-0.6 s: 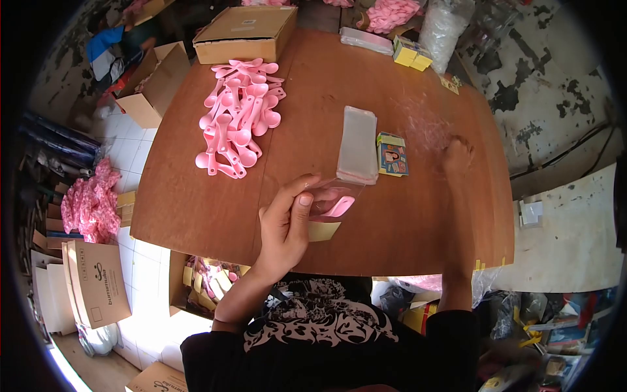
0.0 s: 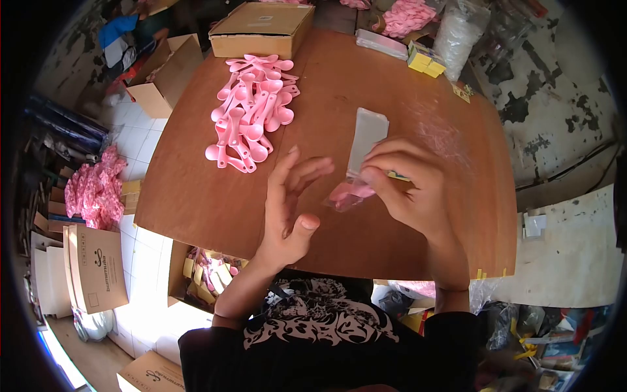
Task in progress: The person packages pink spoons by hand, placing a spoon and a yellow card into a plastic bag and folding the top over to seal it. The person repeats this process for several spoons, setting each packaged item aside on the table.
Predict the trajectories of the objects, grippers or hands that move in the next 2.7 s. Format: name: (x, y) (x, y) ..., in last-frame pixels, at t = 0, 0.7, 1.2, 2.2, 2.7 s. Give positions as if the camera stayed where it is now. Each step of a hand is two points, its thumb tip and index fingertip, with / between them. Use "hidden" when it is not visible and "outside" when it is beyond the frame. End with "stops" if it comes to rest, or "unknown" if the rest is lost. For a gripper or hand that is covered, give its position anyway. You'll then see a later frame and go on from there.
clear plastic bag with pink spoon and yellow card: (353, 192) (332, 203) (324, 215) (319, 218) (260, 278)
left hand: (319, 218)/(301, 143) (339, 211)/(334, 176) (310, 193)/(312, 186) (309, 205)/(311, 192) (257, 279)/(261, 247)
right hand: (375, 169)/(376, 166) (356, 184)/(350, 173) (341, 190)/(335, 187) (333, 211)/(332, 196) (349, 196)/(348, 189)

